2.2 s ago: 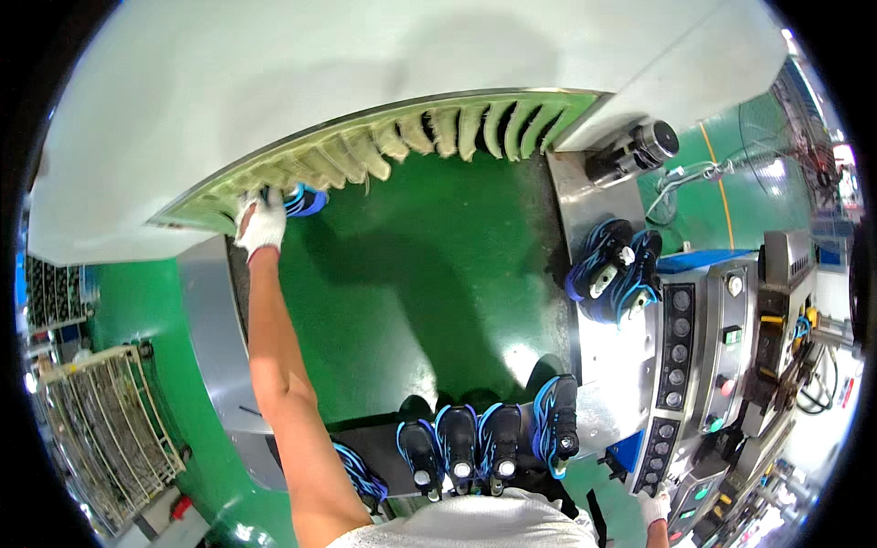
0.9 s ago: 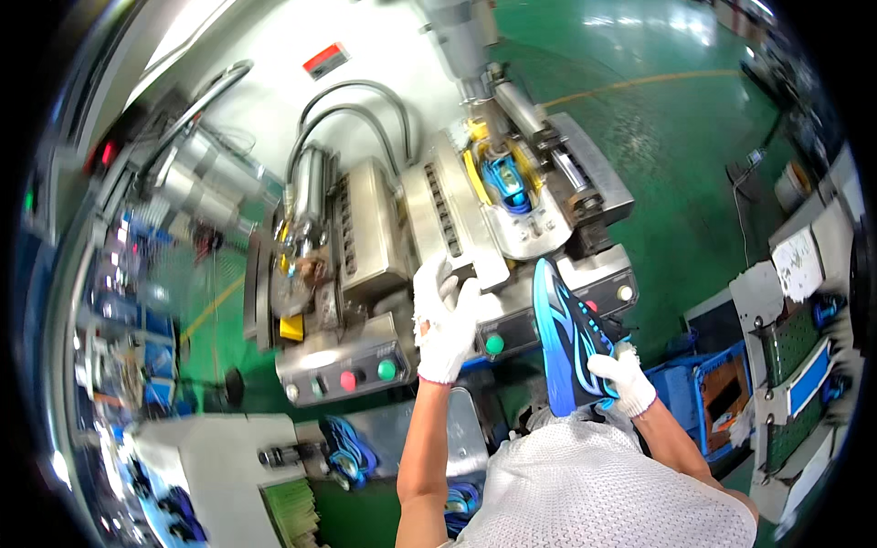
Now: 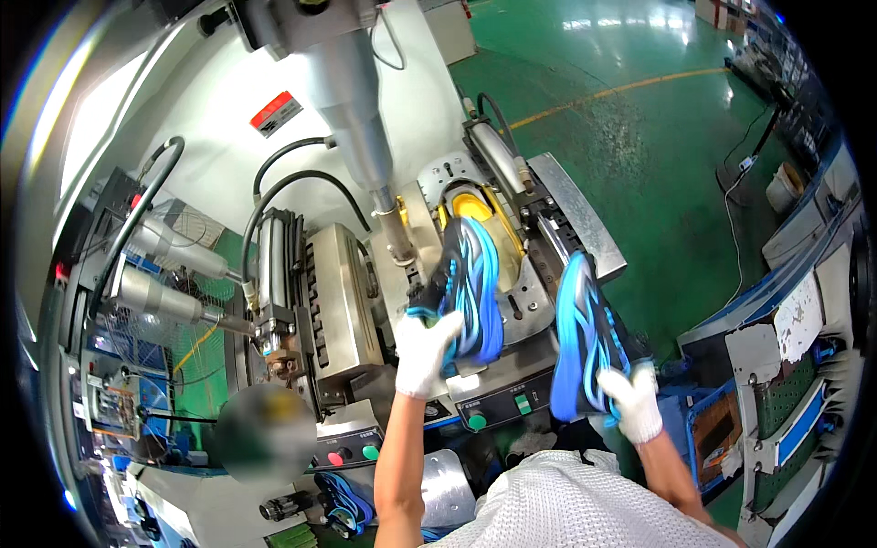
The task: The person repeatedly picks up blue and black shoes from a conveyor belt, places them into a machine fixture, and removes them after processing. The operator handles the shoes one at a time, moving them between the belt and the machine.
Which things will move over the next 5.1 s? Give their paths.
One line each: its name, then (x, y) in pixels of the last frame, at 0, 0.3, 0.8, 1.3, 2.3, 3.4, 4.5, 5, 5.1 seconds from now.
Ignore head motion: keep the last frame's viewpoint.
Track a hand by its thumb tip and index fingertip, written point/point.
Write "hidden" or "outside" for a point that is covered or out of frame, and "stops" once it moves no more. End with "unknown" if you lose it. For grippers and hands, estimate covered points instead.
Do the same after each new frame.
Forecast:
blue and black sneaker: (463, 290) (443, 457) (425, 502) (430, 508) (576, 472) (812, 450) stops
blue and black sneaker: (445, 541) (445, 541) (445, 541) (436, 541) (529, 475) (807, 387) stops
blue and black sneaker: (589, 340) (483, 233) (485, 230) (459, 235) stops
left hand: (458, 317)/(445, 302) (445, 493)/(421, 479) (444, 497)/(430, 515) (450, 532)/(432, 544) (528, 503)/(511, 478) (604, 447)/(595, 432) outside outside outside
right hand: (596, 375)/(605, 352) (474, 232)/(488, 225) (476, 232)/(485, 214) (486, 428)/(456, 399) (566, 494)/(584, 490) (689, 421)/(697, 398) (596, 482)/(611, 466) (504, 482)/(512, 456) (487, 484)/(491, 462)

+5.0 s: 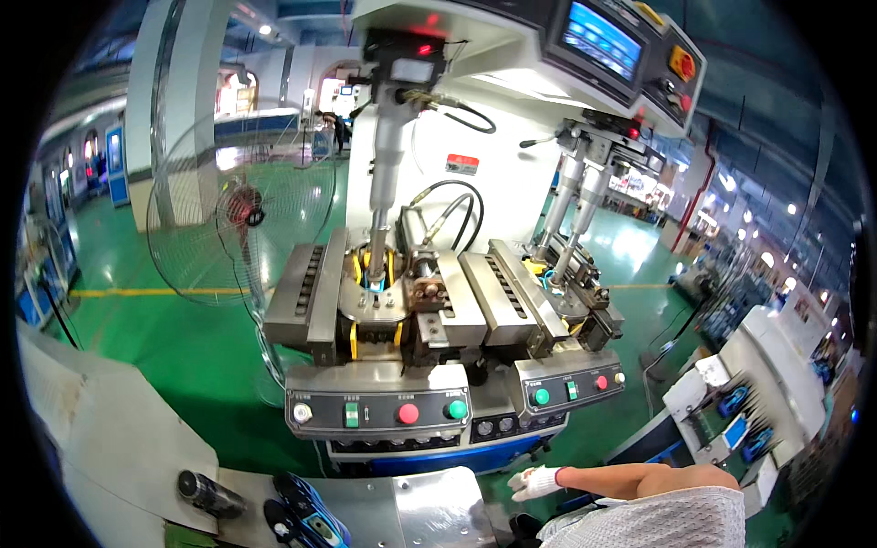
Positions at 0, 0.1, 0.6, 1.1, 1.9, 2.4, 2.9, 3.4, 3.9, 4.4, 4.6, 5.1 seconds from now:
blue and black sneaker: (377, 281) (377, 281) (377, 281) (377, 281) (375, 290) (387, 519) outside outside stops
blue and black sneaker: hidden hidden (449, 487) (529, 349) (513, 340) (381, 300) (363, 306) (361, 285) stops
blue and black sneaker: hidden hidden hidden hidden hidden hidden hidden hidden hidden outside outside (607, 391)
left hand: outside outside (444, 506)/(402, 499) (408, 330)/(388, 309) (371, 289)/(343, 273) (403, 528)/(370, 533) outside outside unknown
right hand: (513, 500)/(511, 485) (495, 505)/(489, 493) (483, 484)/(458, 500) (550, 367)/(519, 364) (531, 356)/(516, 350) (371, 296)/(371, 297) (345, 303)/(347, 310) (440, 430)/(418, 396) (536, 441)/(533, 420) (501, 527)/(489, 502) outside (604, 413)/(588, 408)

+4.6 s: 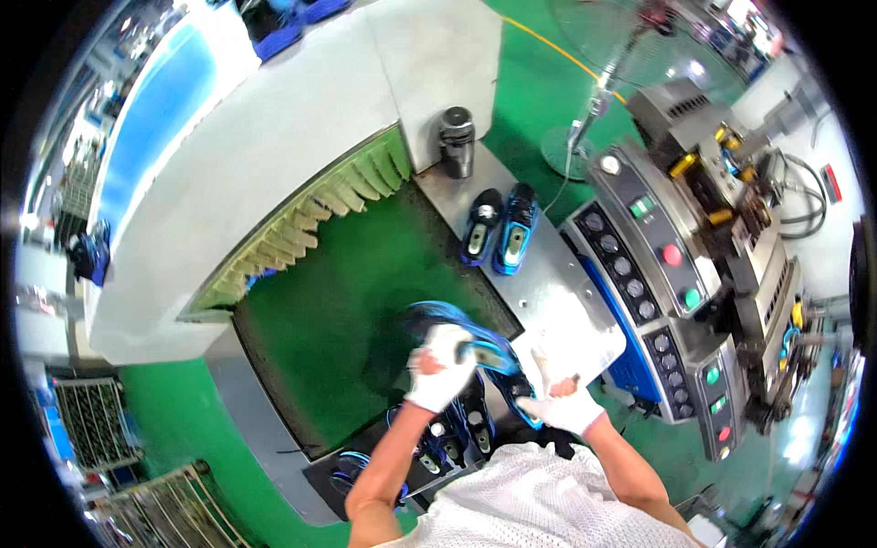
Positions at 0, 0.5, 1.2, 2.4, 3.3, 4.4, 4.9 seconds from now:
blue and black sneaker: (787, 349) (787, 349) (771, 330) (563, 343) (584, 358) outside hidden
blue and black sneaker: (515, 393) (515, 393) (515, 393) (515, 393) (535, 350) outside outside
blue and black sneaker: (463, 336) (720, 429) (714, 468) (793, 329) stops
left hand: (471, 350)/(467, 340) (762, 369)/(780, 332) (768, 322)/(763, 312) (569, 369)/(542, 355) (535, 375)/(515, 349) outside (540, 356)/(530, 344)
right hand: (527, 400)/(540, 350) (720, 447)/(720, 429) (707, 485)/(692, 487) (751, 336)/(776, 326) (589, 366)/(601, 362) outside (647, 471)/(658, 458)

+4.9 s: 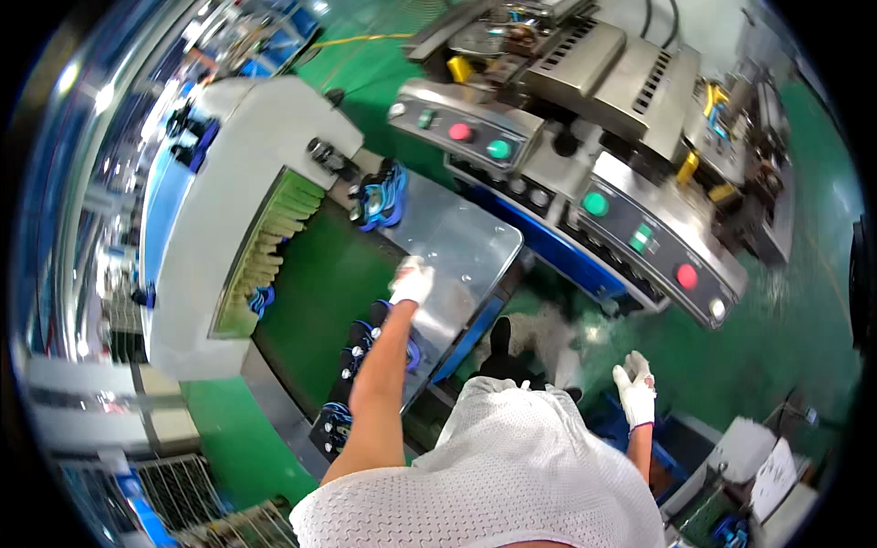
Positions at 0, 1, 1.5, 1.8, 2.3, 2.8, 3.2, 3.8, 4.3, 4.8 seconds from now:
blue and black sneaker: (514, 25) (514, 25) (514, 25) (514, 25) (514, 25) (518, 45) (519, 31) (422, 185) (414, 261) (404, 290)
blue and black sneaker: hidden hidden (340, 261) (382, 250) (549, 137) (643, 127) (608, 125) (541, 64) (543, 70) (514, 36)
left hand: (439, 272)/(433, 267) (300, 226)/(298, 229) (347, 276)/(335, 269) (375, 265)/(372, 245) (460, 92)/(457, 67) (527, 62)/(522, 41) (514, 40)/(503, 24) (428, 207)/(409, 194) (437, 269)/(415, 266) (428, 293)/(410, 292)
right hand: (620, 371)/(636, 354) (606, 377)/(621, 375) (510, 298)/(524, 294) (425, 255)/(417, 264) (570, 185)/(559, 163) (652, 167)/(648, 164) (614, 164)/(619, 161) (536, 58)/(538, 62) (533, 54)/(538, 59) (531, 199)/(524, 152)

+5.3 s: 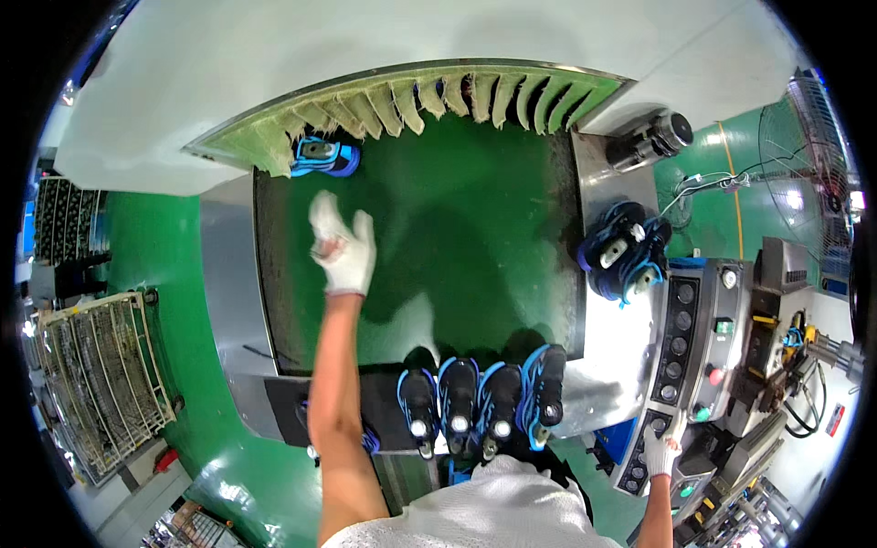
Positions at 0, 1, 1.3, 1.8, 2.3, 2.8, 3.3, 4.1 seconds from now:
blue and black sneaker: (543, 393) (543, 393) (543, 393) (543, 393) (543, 393) (543, 393) (543, 393) (549, 364)
blue and black sneaker: (741, 491) (741, 491) (741, 491) (727, 468) (734, 491) (630, 439) (606, 376) (604, 387)
blue and black sneaker: (323, 158) (677, 407) (675, 503) outside (678, 547) (723, 456) (743, 493) (743, 493)
left hand: (365, 216)/(329, 195) (657, 443)/(662, 433) (714, 523)/(739, 510) (723, 472)/(738, 448) (730, 486)/(733, 472) (601, 439)/(610, 402) (588, 396)/(573, 369) (543, 403)/(525, 374)
right hand: (649, 430)/(674, 419) (620, 430)/(653, 406) (669, 514)/(668, 502) outside outside/(662, 544) (727, 448)/(724, 450) (719, 477)/(734, 481) (579, 405)/(585, 405)

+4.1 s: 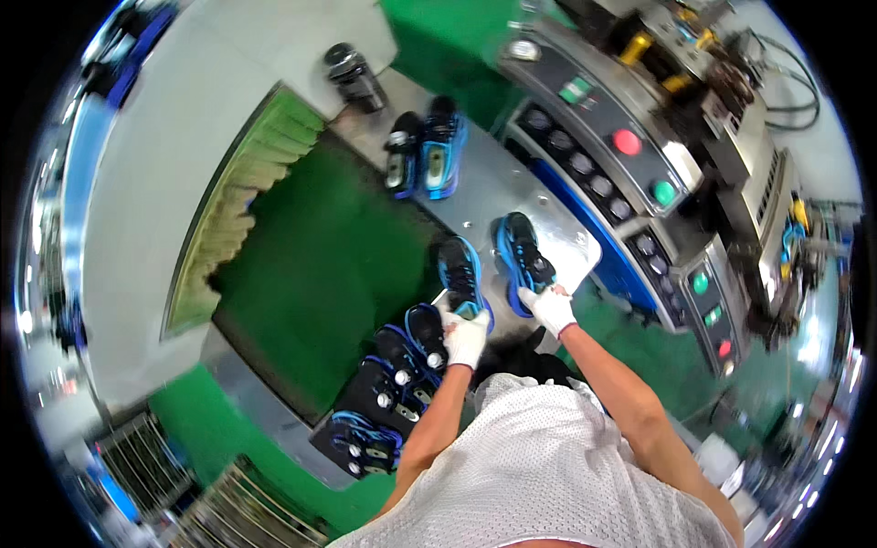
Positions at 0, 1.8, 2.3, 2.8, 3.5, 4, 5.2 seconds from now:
blue and black sneaker: (463, 281) (692, 519) hidden hidden hidden hidden hidden
blue and black sneaker: (699, 38) (699, 38) (699, 38) (699, 38) (699, 38) (699, 38) (633, 77)
blue and black sneaker: hidden hidden (252, 212) (249, 223) (448, 289) (698, 246) (734, 79)
left hand: (486, 315)/(457, 303) (506, 252)/(495, 248) (329, 210)/(329, 196) (248, 204)/(241, 211) (416, 292)/(413, 285) (668, 136)/(669, 93) (607, 95)/(602, 62)
right hand: (515, 292)/(535, 286) (631, 407)/(641, 401) (628, 391)/(638, 385) (657, 434)/(654, 434) (549, 291)/(539, 286) (700, 292)/(685, 248) (724, 97)/(716, 89)

